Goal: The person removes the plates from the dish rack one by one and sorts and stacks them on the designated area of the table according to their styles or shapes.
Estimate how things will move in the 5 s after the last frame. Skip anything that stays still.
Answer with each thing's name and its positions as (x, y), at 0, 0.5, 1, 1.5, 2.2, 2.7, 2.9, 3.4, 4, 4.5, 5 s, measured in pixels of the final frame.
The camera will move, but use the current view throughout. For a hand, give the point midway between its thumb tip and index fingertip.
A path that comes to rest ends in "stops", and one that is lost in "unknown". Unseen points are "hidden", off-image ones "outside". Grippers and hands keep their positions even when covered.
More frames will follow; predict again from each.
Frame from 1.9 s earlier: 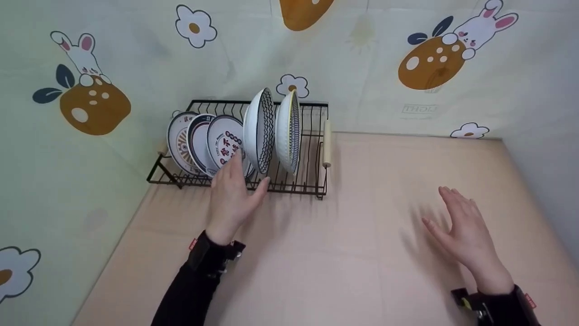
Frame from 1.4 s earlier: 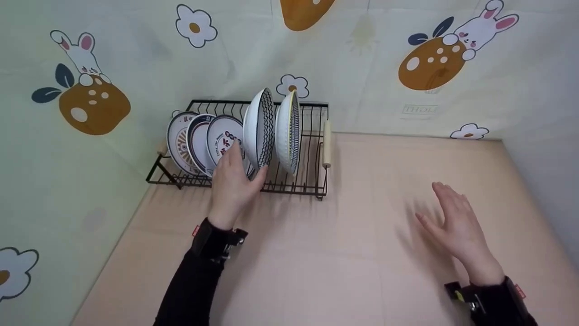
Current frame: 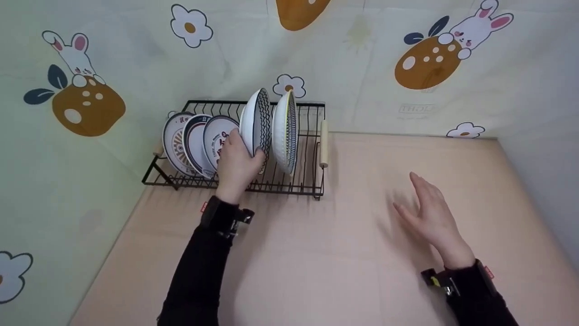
white deep plate with black wavy rim pattern: (256, 129) (256, 130) (256, 129) (247, 128) (231, 132) (223, 140) (219, 143) (211, 143) (222, 151) (248, 160) (276, 167)
left hand: (247, 143) (248, 149) (244, 149) (230, 147) (207, 156) (194, 165) (190, 166) (182, 167) (190, 173) (213, 179) (239, 183)
right hand: (402, 192) (394, 193) (388, 193) (385, 191) (381, 191) (379, 191) (378, 190) (375, 190) (372, 189) (370, 189) (365, 189)

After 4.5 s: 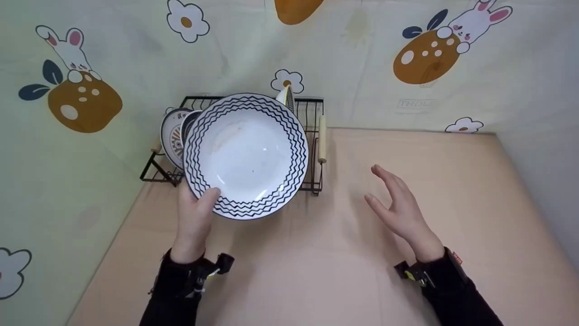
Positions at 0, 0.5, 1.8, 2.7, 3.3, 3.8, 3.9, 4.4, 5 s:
white deep plate with black wavy rim pattern: (246, 156) (274, 163) (317, 183) (327, 190) (334, 190) (345, 182) (349, 179) (375, 164) (393, 159)
left hand: (211, 175) (237, 178) (275, 188) (285, 192) (295, 192) (298, 192) (296, 191) (288, 185) (277, 179)
right hand: (368, 184) (363, 184) (356, 188) (360, 192) (367, 188) (380, 184) (384, 182) (407, 175) (422, 176)

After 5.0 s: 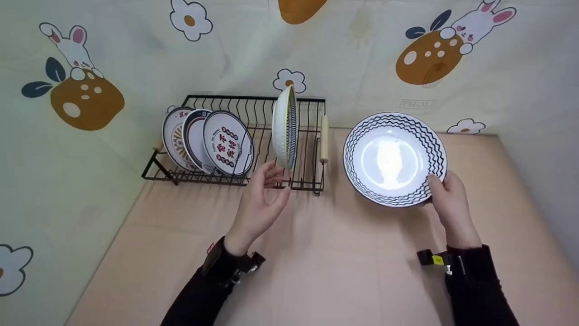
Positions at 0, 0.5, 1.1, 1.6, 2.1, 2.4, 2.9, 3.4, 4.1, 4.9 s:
white deep plate with black wavy rim pattern: (394, 159) (409, 158) (433, 157) (443, 161) (450, 164) (452, 167) stops
left hand: (279, 179) (274, 174) (272, 173) (268, 172) (269, 167) (270, 164) (270, 161) (272, 157) (275, 154) (276, 147)
right hand: (424, 176) (437, 176) (458, 182) (464, 187) (467, 192) (469, 194) (471, 198) (472, 198) (477, 197) (490, 182)

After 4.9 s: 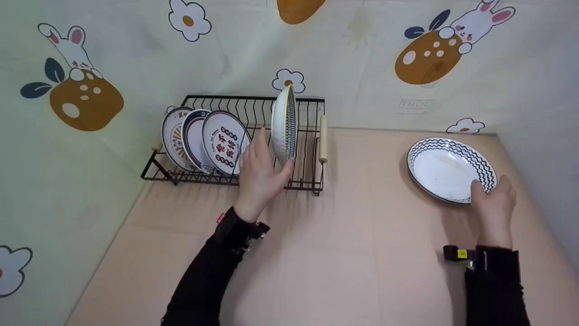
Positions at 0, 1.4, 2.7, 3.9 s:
left hand: (275, 147) (279, 134) (282, 141) (267, 139)
right hand: (489, 182) (454, 167) (423, 170) (400, 173)

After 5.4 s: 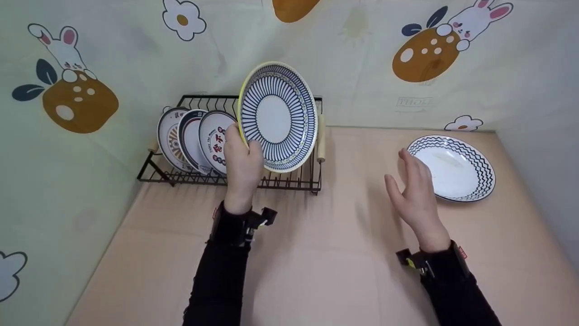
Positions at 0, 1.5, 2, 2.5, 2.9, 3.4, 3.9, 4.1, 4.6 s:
yellow-rimmed deep plate with blue radial stripes: (277, 117) (326, 147) (335, 153) (344, 158) (348, 159) (355, 162) (365, 160) (372, 157) (384, 152)
left hand: (246, 133) (289, 150) (299, 154) (305, 157) (307, 158) (317, 162) (320, 162) (322, 163) (304, 154)
right hand: (392, 166) (386, 166) (377, 168) (379, 169) (384, 170) (392, 171) (406, 167) (413, 166) (422, 161)

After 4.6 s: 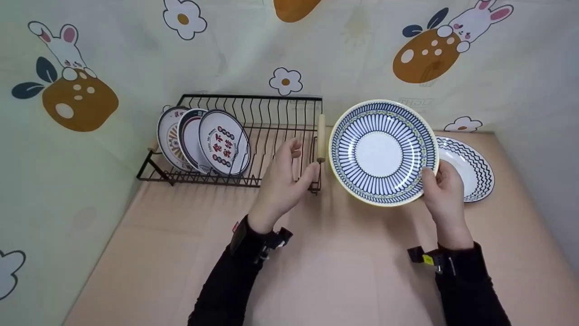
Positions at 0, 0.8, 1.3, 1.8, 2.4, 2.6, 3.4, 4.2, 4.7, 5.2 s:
yellow-rimmed deep plate with blue radial stripes: (384, 153) (397, 150) (404, 150) (416, 150) (426, 152) (430, 152) (442, 157) (447, 162) (450, 164) (453, 166)
left hand: (304, 154) (286, 146) (281, 145) (276, 145) (264, 142) (261, 141) (246, 139) (242, 140) (235, 139) (233, 139)
right hand: (422, 162) (434, 163) (439, 165) (451, 169) (459, 173) (462, 175) (473, 181) (477, 186) unknown

